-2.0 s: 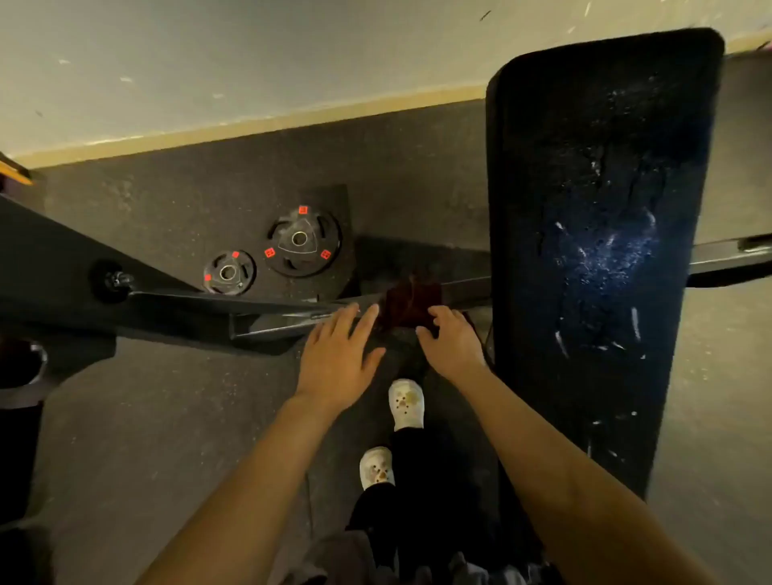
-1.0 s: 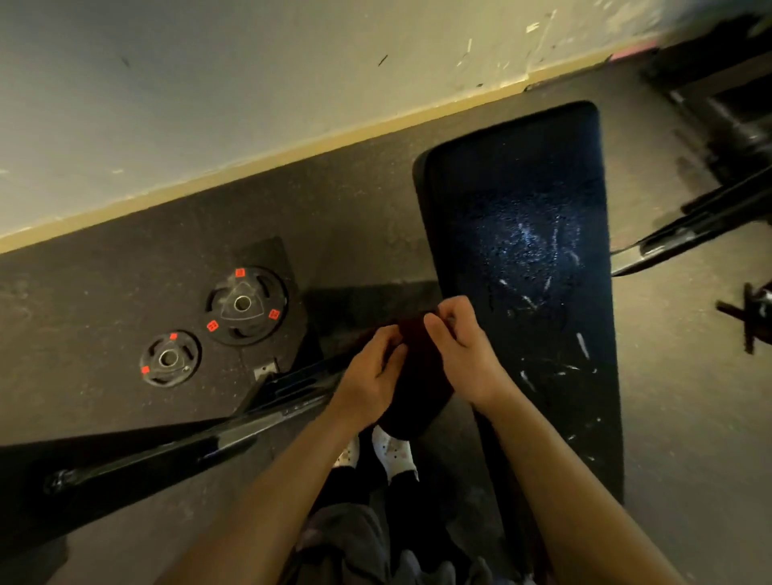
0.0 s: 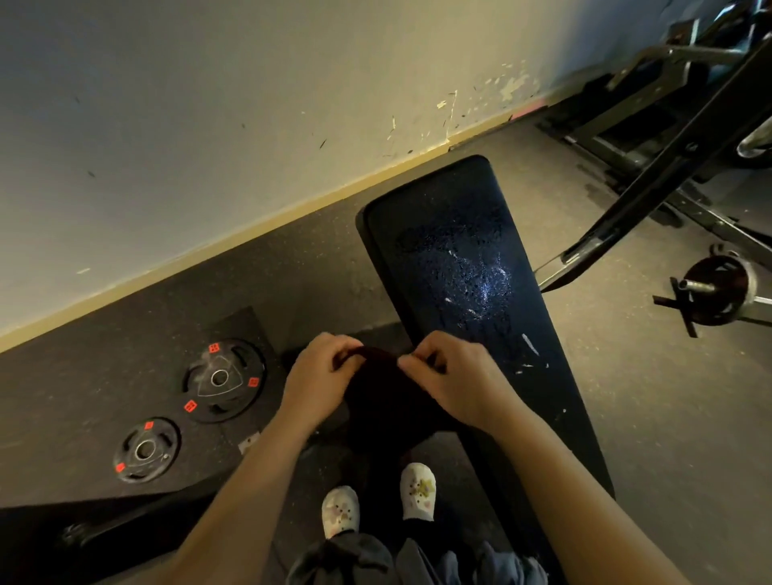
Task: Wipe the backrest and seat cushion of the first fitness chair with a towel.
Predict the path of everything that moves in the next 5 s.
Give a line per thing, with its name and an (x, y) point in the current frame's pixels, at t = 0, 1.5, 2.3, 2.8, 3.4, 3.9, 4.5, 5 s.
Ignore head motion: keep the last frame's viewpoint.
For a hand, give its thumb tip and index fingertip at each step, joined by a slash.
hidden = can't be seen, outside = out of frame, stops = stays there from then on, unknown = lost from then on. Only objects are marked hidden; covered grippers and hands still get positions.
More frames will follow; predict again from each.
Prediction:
dark red towel: (386, 398) (394, 225) (422, 203) (445, 193) (437, 188) (467, 184) (443, 191) (459, 187)
left hand: (356, 356)/(365, 348) (400, 191)/(394, 186) (424, 231)/(436, 213) (464, 202)/(485, 187) (445, 208)/(459, 191) (493, 183)/(507, 170) (446, 210)/(459, 201) (496, 181)/(504, 173)
right hand: (399, 360)/(409, 358) (493, 217)/(509, 210) (492, 226)/(509, 213) (493, 214)/(509, 211) (498, 217)/(510, 211) (487, 221)/(508, 206) (476, 221)/(497, 208) (475, 220)/(497, 205)

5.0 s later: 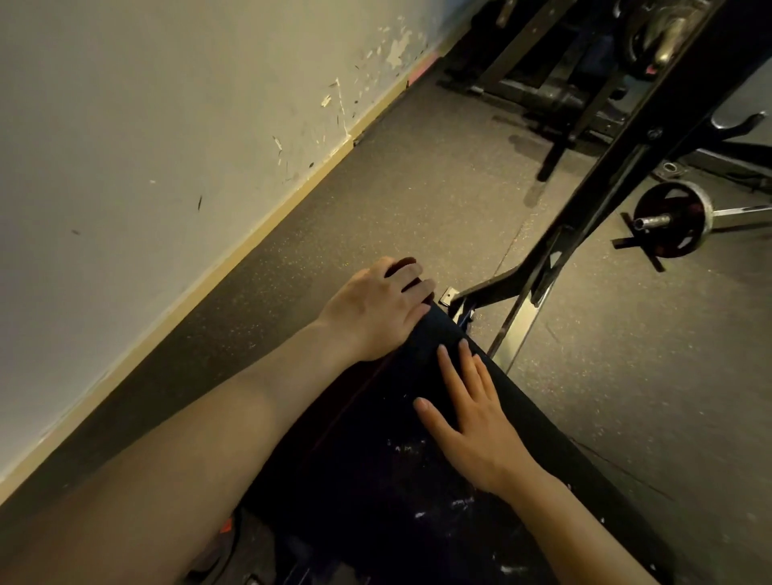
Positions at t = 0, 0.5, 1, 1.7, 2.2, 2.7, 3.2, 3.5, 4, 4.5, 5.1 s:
dark red towel: (376, 320) (297, 427) (363, 339) (297, 425) (322, 410) (338, 364) (307, 406) (340, 364) (377, 332) (293, 441) (291, 443)
left hand: (426, 303)/(433, 272) (327, 473)/(343, 415) (416, 333)/(429, 286) (348, 455)/(353, 397) (359, 443)/(385, 396) (412, 350)/(435, 306) (354, 445)/(371, 395) (403, 345)/(421, 300) (420, 330)/(441, 289) (325, 475)/(341, 423) (336, 427)/(329, 377)
right hand: (417, 402)/(440, 341) (420, 402)/(439, 344) (430, 399)/(437, 344) (436, 391)/(443, 345) (425, 403)/(439, 346) (432, 392)/(441, 346) (432, 399)/(440, 346) (428, 400)/(440, 346) (428, 400)/(440, 344) (419, 404)/(441, 343) (416, 404)/(441, 344)

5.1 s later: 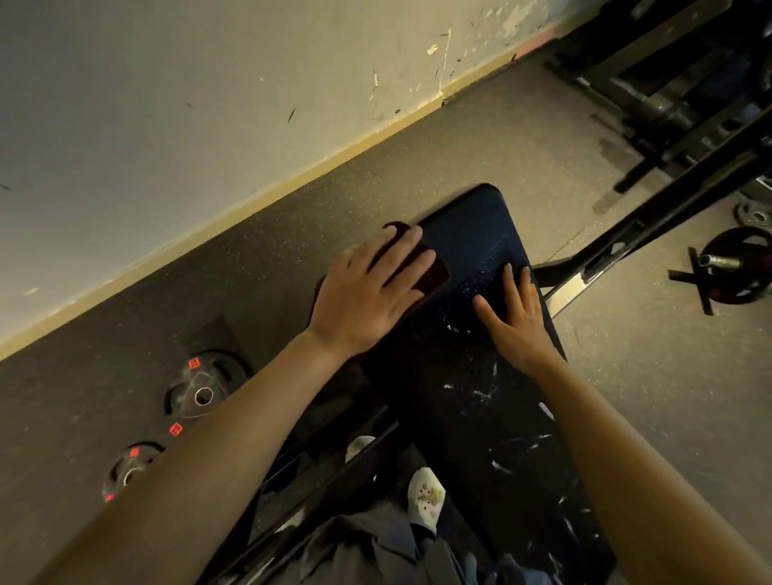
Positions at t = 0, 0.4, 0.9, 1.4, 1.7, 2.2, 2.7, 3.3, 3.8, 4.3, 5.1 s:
dark red towel: (376, 285) (376, 287) (382, 297) (376, 325) (379, 329) (359, 338) (372, 361) (369, 346) (370, 347) (401, 407) (377, 371)
left hand: (416, 282)/(421, 244) (407, 289)/(398, 245) (406, 288)/(391, 250) (431, 336)/(405, 301) (399, 366)/(385, 333) (341, 445)/(336, 409) (377, 493)/(356, 445) (370, 487)/(355, 435) (371, 482)/(362, 437) (371, 481)/(352, 435) (371, 481)/(354, 436)
right hand: (474, 300)/(506, 263) (474, 295)/(507, 262) (476, 297)/(503, 262) (478, 303)/(500, 263) (441, 359)/(435, 312) (343, 334)/(353, 292) (369, 375)/(357, 341) (347, 340)/(330, 301) (341, 333)/(328, 290) (386, 406)/(378, 370) (373, 380)/(359, 341)

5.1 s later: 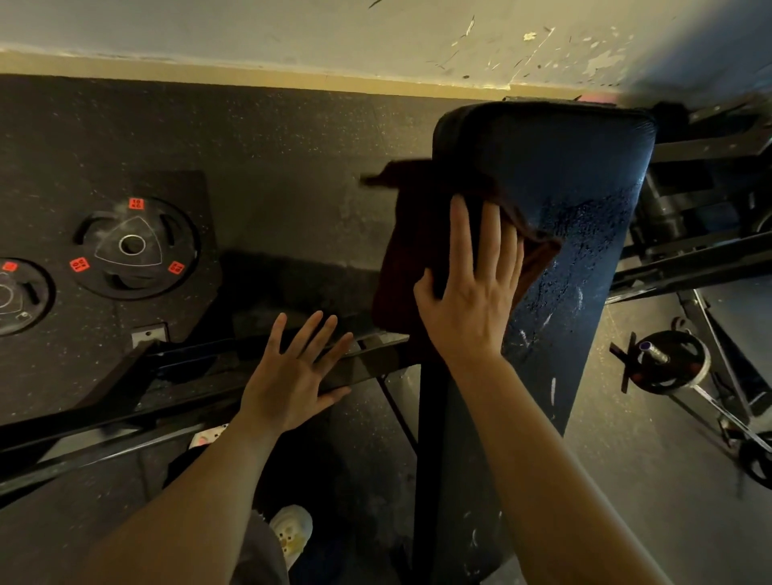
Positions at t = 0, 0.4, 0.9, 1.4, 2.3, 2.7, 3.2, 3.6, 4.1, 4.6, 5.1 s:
dark red towel: (451, 253) (449, 278) (454, 269) (448, 294) (438, 388) (430, 418) (424, 404) (419, 438) (428, 355) (423, 376) (428, 302)
left hand: (345, 388)/(341, 336) (346, 386)/(339, 336) (343, 386)/(336, 340) (327, 400)/(367, 359) (342, 423)/(372, 390) (338, 411)/(369, 380) (341, 406)/(368, 378) (338, 387)/(366, 373) (345, 390)/(363, 369) (344, 394)/(353, 369) (349, 385)/(353, 366)
right hand: (430, 266)/(459, 202) (432, 268)/(446, 208) (432, 250)/(452, 190) (428, 282)/(446, 233) (422, 376)/(439, 350) (419, 411)/(437, 391) (420, 366)/(433, 342) (423, 399)/(436, 380) (418, 304)/(433, 270) (421, 328)/(435, 294) (419, 263)/(440, 221)

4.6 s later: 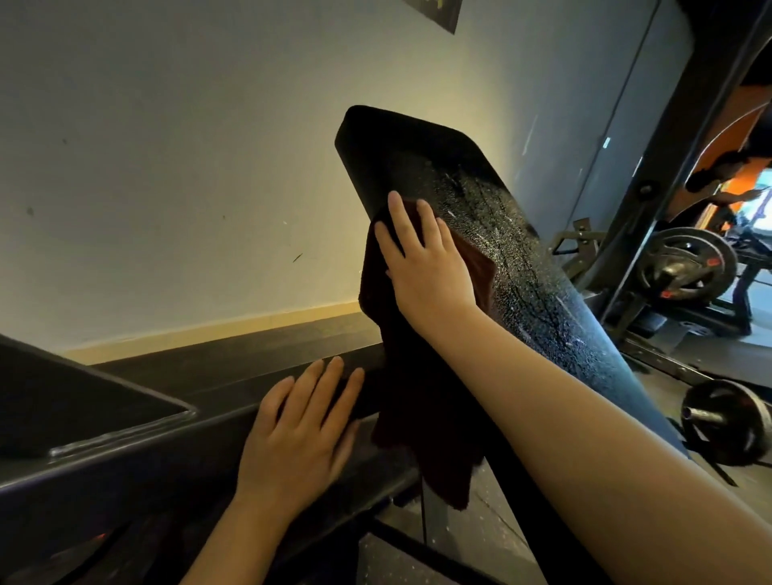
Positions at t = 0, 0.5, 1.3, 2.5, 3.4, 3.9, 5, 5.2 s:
dark red towel: (428, 338) (391, 263) (550, 507) (517, 519) outside (489, 475) outside outside
right hand: (391, 260)/(383, 211) (362, 211)/(358, 157) (505, 472)/(494, 405) (491, 437)/(485, 381) (531, 531)/(533, 474) (483, 454)/(482, 378) (552, 582)/(550, 514) outside

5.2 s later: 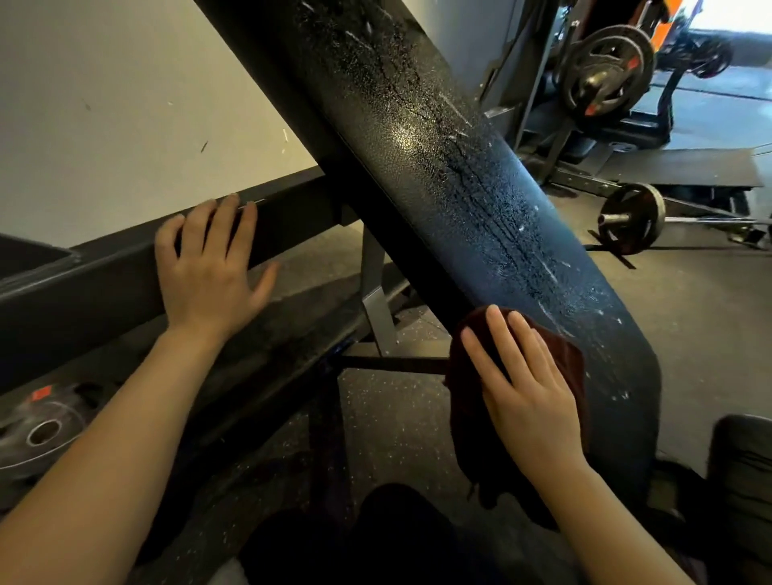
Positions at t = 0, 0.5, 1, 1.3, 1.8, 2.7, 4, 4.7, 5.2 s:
dark red towel: (513, 404) (406, 299) (523, 425) (567, 461) (513, 409) (509, 388) (575, 457) (560, 454) (603, 496)
left hand: (267, 249)/(235, 198) (279, 249)/(238, 198) (417, 313)/(390, 247) (457, 307)/(422, 246) (443, 302)/(418, 246) (476, 318)/(420, 248) (467, 311)/(423, 247) (518, 343)/(501, 277) (567, 357)/(577, 318)
right hand: (491, 366)/(475, 324) (383, 247)/(368, 183) (507, 400)/(499, 354) (538, 425)/(523, 380) (502, 392)/(512, 348) (471, 352)/(476, 304) (535, 440)/(533, 395) (529, 428)/(535, 382) (592, 472)/(602, 425)

